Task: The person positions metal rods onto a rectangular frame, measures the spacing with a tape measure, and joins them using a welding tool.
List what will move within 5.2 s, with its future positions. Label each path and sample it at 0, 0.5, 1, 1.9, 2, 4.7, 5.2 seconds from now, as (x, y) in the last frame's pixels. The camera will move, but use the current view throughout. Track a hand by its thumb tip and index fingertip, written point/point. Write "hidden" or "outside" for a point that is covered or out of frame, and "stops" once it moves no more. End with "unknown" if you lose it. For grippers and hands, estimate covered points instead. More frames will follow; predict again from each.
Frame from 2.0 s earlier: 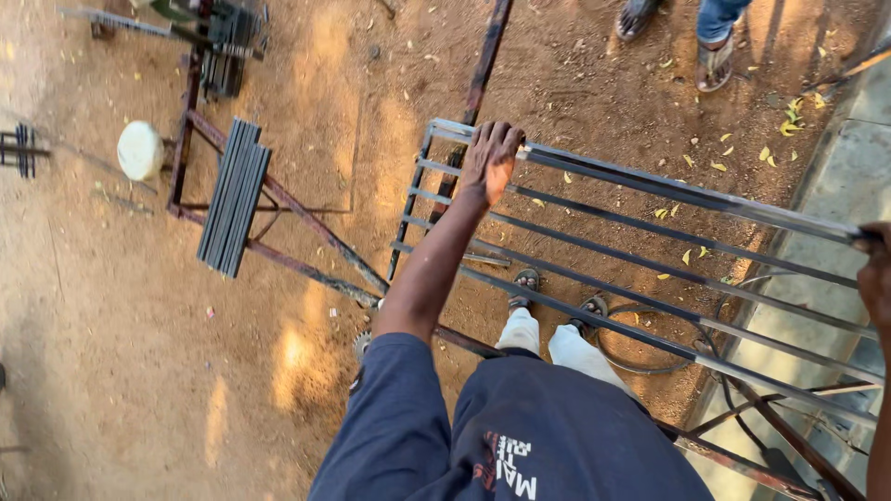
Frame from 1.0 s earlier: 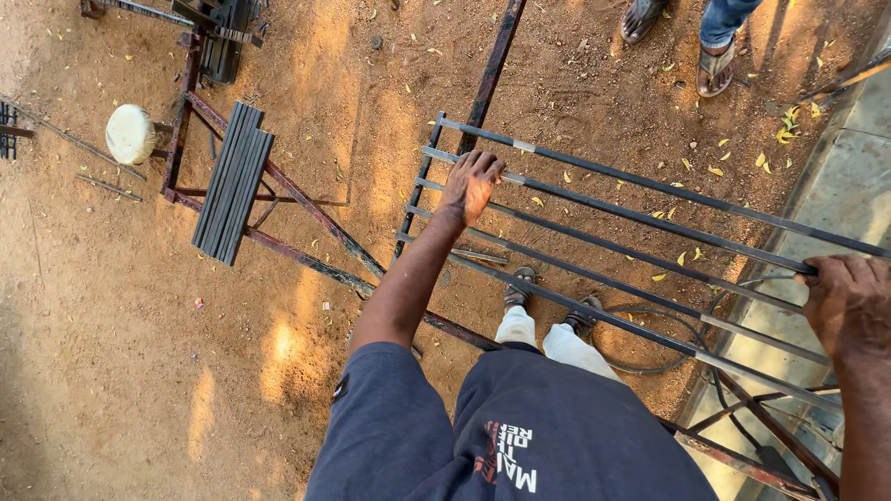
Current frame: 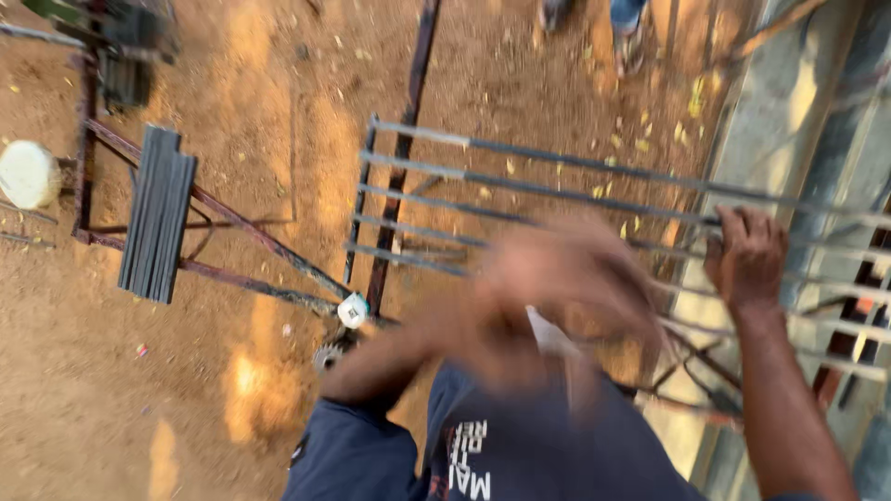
long square steel rod: (592, 200) (627, 232) (627, 232) (627, 232) (627, 232) (615, 213) (614, 214)
left hand: (590, 346)/(621, 302) outside outside outside outside (387, 163)/(396, 163) (384, 172)/(399, 162)
right hand: (710, 236)/(722, 218) (714, 282)/(733, 267) (707, 273)/(725, 256) (719, 274)/(736, 262) (727, 272)/(744, 261) unknown

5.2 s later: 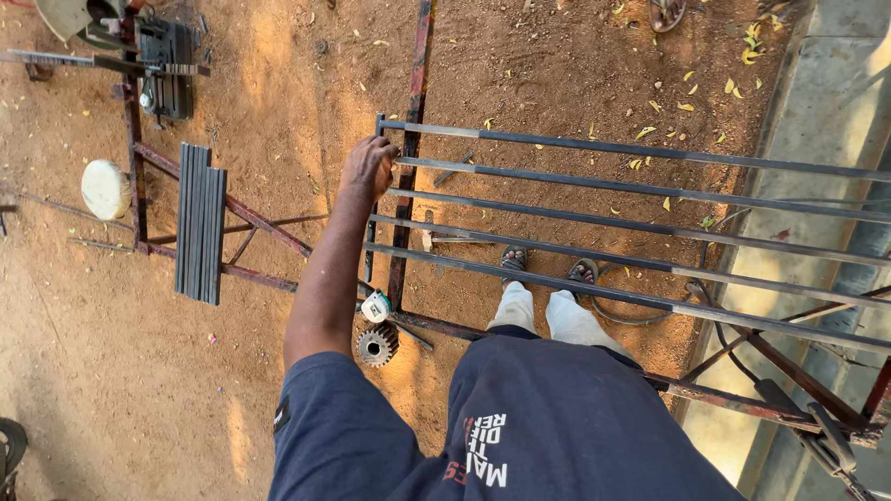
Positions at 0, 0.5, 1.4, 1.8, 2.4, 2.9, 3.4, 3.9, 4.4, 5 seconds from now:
long square steel rod: (633, 188) (657, 190) (657, 193) (657, 196) (669, 172) (608, 262) (576, 300) (524, 312) (480, 301) (580, 318)
left hand: (385, 161)/(400, 149) (383, 166)/(399, 153) (381, 165)/(398, 156) (390, 168)/(399, 160) (379, 144)/(391, 136) (410, 284)/(393, 265) (418, 320)/(389, 324) (398, 330)/(386, 331) (379, 322)/(364, 316) (386, 314)/(367, 308)

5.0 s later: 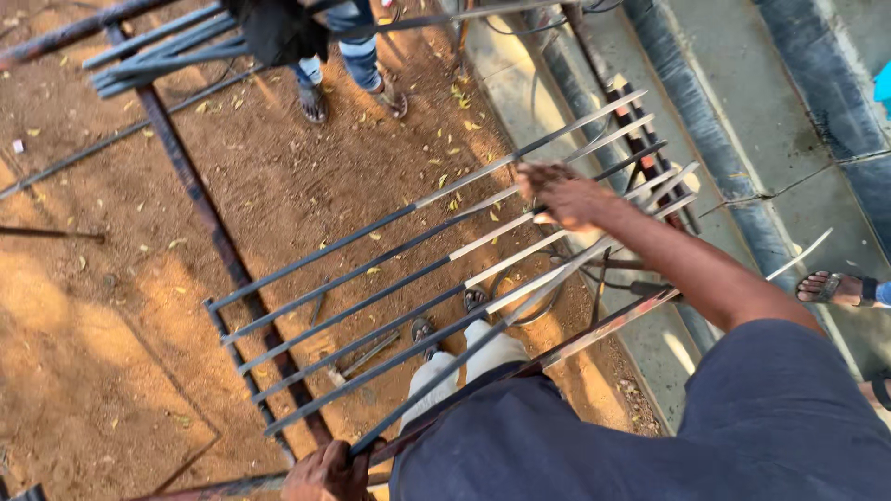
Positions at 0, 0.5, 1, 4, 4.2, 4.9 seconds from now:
long square steel rod: (518, 315) (547, 273) (494, 214) (445, 221) (463, 213) (465, 217)
left hand: (367, 450)/(345, 461) (404, 391)/(383, 397) (316, 329)/(311, 315) (229, 334)/(215, 332) (226, 340)/(215, 334) (224, 346)/(226, 335)
right hand: (537, 214)/(522, 175) (681, 142)/(691, 132) (635, 138)/(629, 134) (622, 151)/(623, 141) (632, 134)/(634, 124) (651, 127)/(644, 118)

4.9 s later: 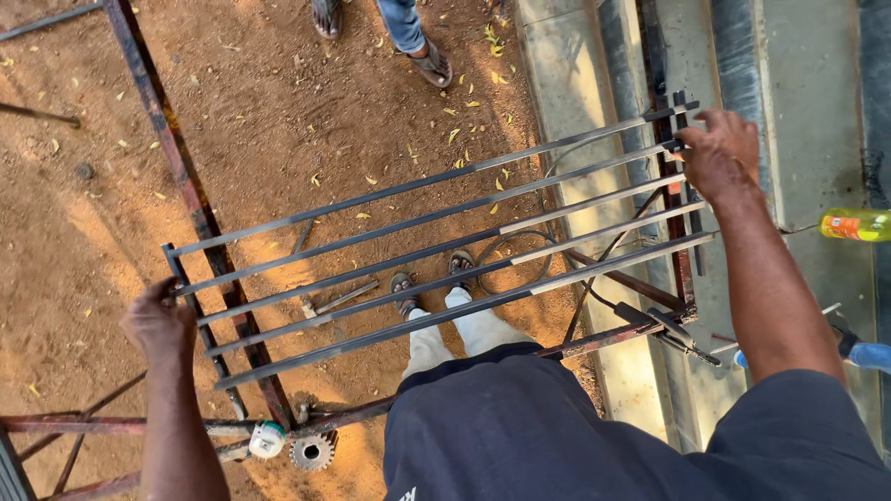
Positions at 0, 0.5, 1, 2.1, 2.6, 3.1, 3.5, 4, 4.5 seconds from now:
long square steel rod: (448, 213) (455, 209) (458, 208) (445, 197) (422, 203) (416, 198) stops
long square steel rod: (434, 178) (434, 178) (434, 178) (434, 178) (434, 178) (405, 157) (426, 144) (441, 198) (440, 197)
left hand: (170, 292)/(174, 280) (200, 287)/(202, 281) (199, 287)/(206, 273) (227, 275)/(229, 249) (274, 248)/(257, 231) (288, 197)/(294, 191) (281, 205)/(280, 194) (310, 257)/(311, 241) (311, 254)/(311, 241)
right hand: (682, 151)/(677, 138) (672, 134)/(673, 138) (674, 128)/(672, 141) unknown

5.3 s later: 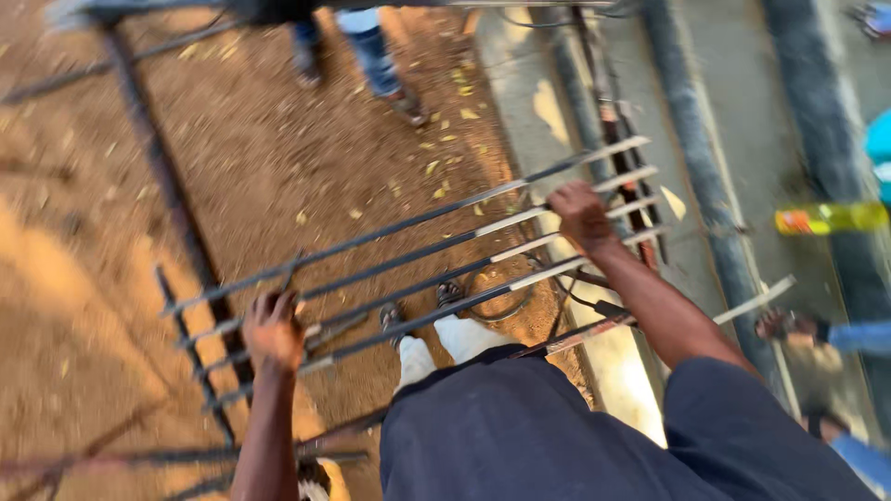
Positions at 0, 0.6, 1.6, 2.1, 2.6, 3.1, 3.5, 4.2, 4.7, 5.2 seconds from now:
long square steel rod: (429, 250) (431, 248) (455, 241) (464, 238) (466, 237) (465, 237) (463, 239) (442, 252) (444, 249) (454, 244)
left hand: (290, 312)/(295, 292) (292, 298)/(289, 296) (182, 341)/(160, 344) (179, 339)/(159, 338) (177, 340)/(160, 338) (178, 341)/(160, 337) (201, 342)/(205, 318) (197, 349)/(203, 326) (206, 354)/(209, 326) (254, 329)/(261, 298)
right hand: (559, 199)/(552, 199) (560, 199)/(553, 202) (657, 158)/(666, 149) (655, 154)/(665, 144) (652, 147)/(660, 133) unknown

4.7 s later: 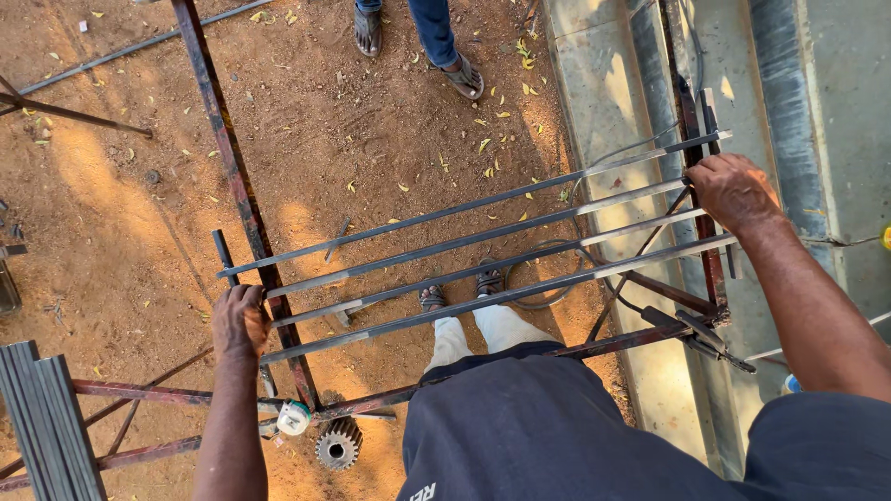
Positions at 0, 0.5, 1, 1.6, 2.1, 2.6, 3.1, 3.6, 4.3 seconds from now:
long square steel rod: (487, 234) (498, 229) (494, 228) (482, 226) (463, 219) stops
long square steel rod: hidden hidden outside (479, 13) (481, 134) (454, 263) (461, 273) (466, 266) (504, 268)
left hand: (260, 314)/(263, 289) (301, 297)/(309, 269) (287, 286)/(287, 269) (299, 290)/(286, 273) (362, 251)/(312, 219) (386, 322)/(380, 316) (345, 308)/(342, 288) (358, 303)/(349, 286) (351, 312)/(348, 299)
right hand: (695, 180)/(690, 174) (618, 205)/(611, 187) (598, 93)/(613, 60) (544, 31)/(572, 20) (579, 188)/(596, 184) (587, 241)/(599, 234) (593, 237)/(602, 233) (576, 240)/(584, 230) (580, 248)/(577, 243)

